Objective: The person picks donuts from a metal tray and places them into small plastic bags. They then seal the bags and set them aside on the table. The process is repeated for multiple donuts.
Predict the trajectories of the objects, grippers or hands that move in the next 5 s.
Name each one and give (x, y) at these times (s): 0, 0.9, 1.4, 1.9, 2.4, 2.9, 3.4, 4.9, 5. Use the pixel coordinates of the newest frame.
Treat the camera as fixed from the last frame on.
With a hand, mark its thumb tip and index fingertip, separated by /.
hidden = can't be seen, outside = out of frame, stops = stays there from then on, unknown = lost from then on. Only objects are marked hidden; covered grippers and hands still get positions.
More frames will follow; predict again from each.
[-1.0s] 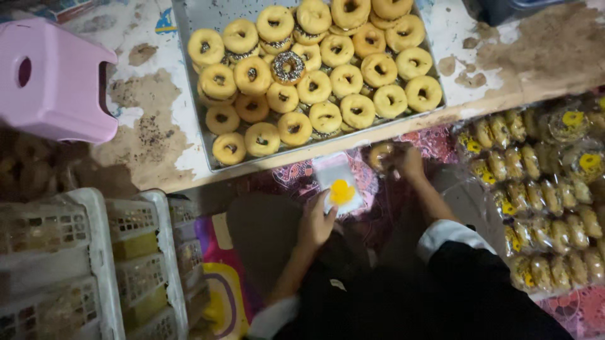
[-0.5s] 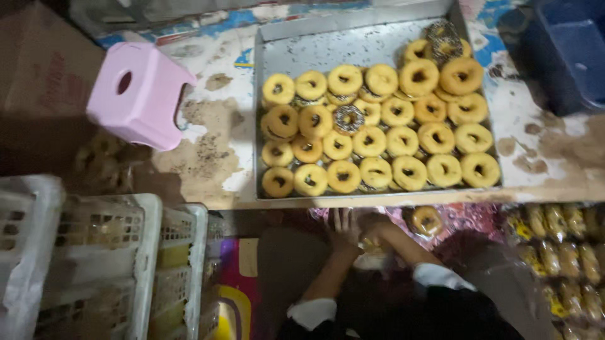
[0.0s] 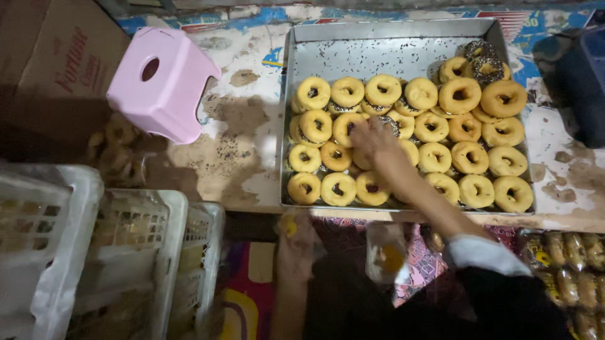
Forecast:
golden ring donut: (350, 129) (401, 261) (402, 310) outside (354, 298) hidden hidden hidden hidden
chocolate sprinkle donut: (386, 127) (386, 127) (386, 127) (386, 127) (386, 127) (386, 127) (386, 127) (399, 250) (424, 256)
clear plastic bag with yellow logo: (294, 229) (392, 254) (396, 303) outside (351, 297) hidden hidden hidden hidden
clear plastic bag with yellow logo: (387, 253) (387, 253) (387, 253) (387, 253) (387, 253) (405, 259) (387, 262) (404, 252) (428, 261)
left hand: (278, 228)/(298, 218) (402, 262)/(409, 255) (436, 333)/(441, 332) (375, 320)/(394, 311) (348, 321)/(341, 312) (397, 256)/(393, 229) (369, 254)/(364, 225) (419, 263)/(423, 255) (435, 286)/(413, 253)
right hand: (366, 177)/(354, 142) (430, 295)/(453, 260) outside/(443, 314) outside/(389, 332) (367, 300)/(368, 288) (436, 241)/(437, 236) (380, 253)/(380, 247) (447, 290)/(478, 269) (444, 291)/(446, 272)

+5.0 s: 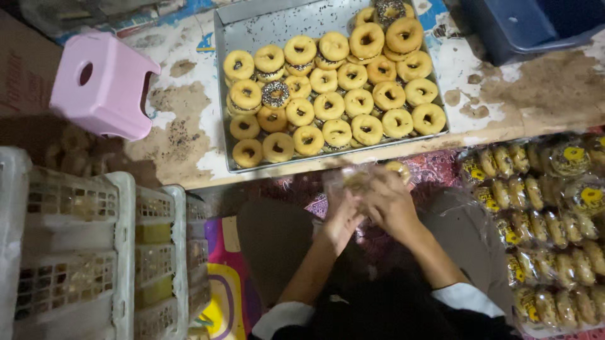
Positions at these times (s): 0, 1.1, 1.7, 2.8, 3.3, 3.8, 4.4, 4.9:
wrapped donut in clear bag: (397, 172) (397, 172) (396, 177) (410, 179) (558, 260) hidden hidden hidden
chocolate sprinkle donut: (356, 184) (297, 235) hidden hidden hidden hidden hidden hidden
clear plastic bag with yellow logo: (349, 182) (298, 233) hidden hidden hidden hidden hidden hidden
clear plastic bag with yellow logo: hidden (347, 199) (347, 199) (347, 199) (347, 199) (347, 199) (340, 199) (340, 212)
left hand: (355, 202)/(338, 181) (280, 246)/(281, 251) (395, 184)/(396, 187) (429, 179)/(405, 172) (380, 229)/(400, 234) (311, 206)/(310, 200) (337, 200)/(318, 176) (339, 210)/(320, 183)
right hand: (364, 204)/(359, 186) (317, 232)/(314, 229) (402, 178)/(407, 171) outside (571, 278)/(569, 254) unknown

